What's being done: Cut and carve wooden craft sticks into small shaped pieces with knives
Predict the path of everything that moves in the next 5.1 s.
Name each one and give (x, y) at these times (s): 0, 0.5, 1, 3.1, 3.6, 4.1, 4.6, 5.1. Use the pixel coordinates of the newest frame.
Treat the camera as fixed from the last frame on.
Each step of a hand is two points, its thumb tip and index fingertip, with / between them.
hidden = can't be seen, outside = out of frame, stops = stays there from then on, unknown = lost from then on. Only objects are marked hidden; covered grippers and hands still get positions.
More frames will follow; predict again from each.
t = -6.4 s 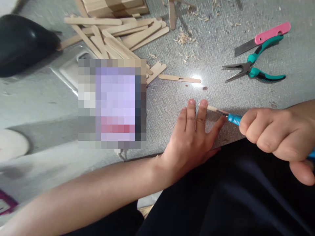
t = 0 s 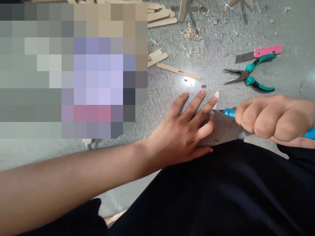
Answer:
blue-handled craft knife: (232, 113) hidden hidden hidden (235, 114) (240, 112) (239, 107) hidden
wooden craft stick: (214, 109) (213, 114) (214, 115) (213, 118) (213, 113) (218, 109) stops
left hand: (209, 147)/(211, 122) (210, 151)/(211, 127) (209, 149)/(212, 129) (214, 148)/(210, 129) (209, 146)/(209, 127) (209, 146)/(211, 126) (210, 144)/(225, 118) (209, 145)/(227, 117)

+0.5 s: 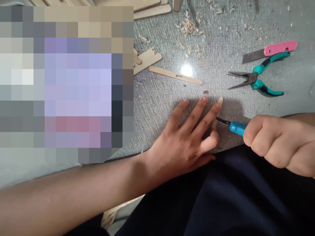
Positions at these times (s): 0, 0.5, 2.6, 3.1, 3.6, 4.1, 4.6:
blue-handled craft knife: hidden hidden hidden (242, 126) (249, 130) (248, 122) hidden
wooden craft stick: (216, 117) (216, 119) (216, 121) (215, 117) (221, 112) stops
left hand: (212, 154)/(214, 133) (211, 153)/(214, 134) (216, 152)/(213, 135) (211, 150)/(212, 133) (211, 149)/(213, 130) (212, 148)/(229, 123) (211, 149)/(230, 122)

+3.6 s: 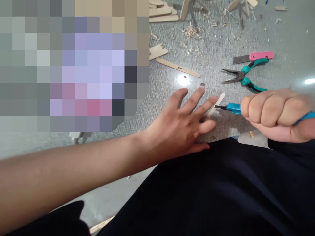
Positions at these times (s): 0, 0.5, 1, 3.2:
blue-handled craft knife: (236, 109) (235, 104) hidden (230, 124)
wooden craft stick: (214, 108) (214, 108) (214, 107) (211, 117)
left hand: (204, 145)/(207, 124) (205, 142)/(221, 117) (204, 144)/(222, 116) (202, 153)/(218, 122)
right hand: outside/(285, 127) outside/(284, 111) unknown

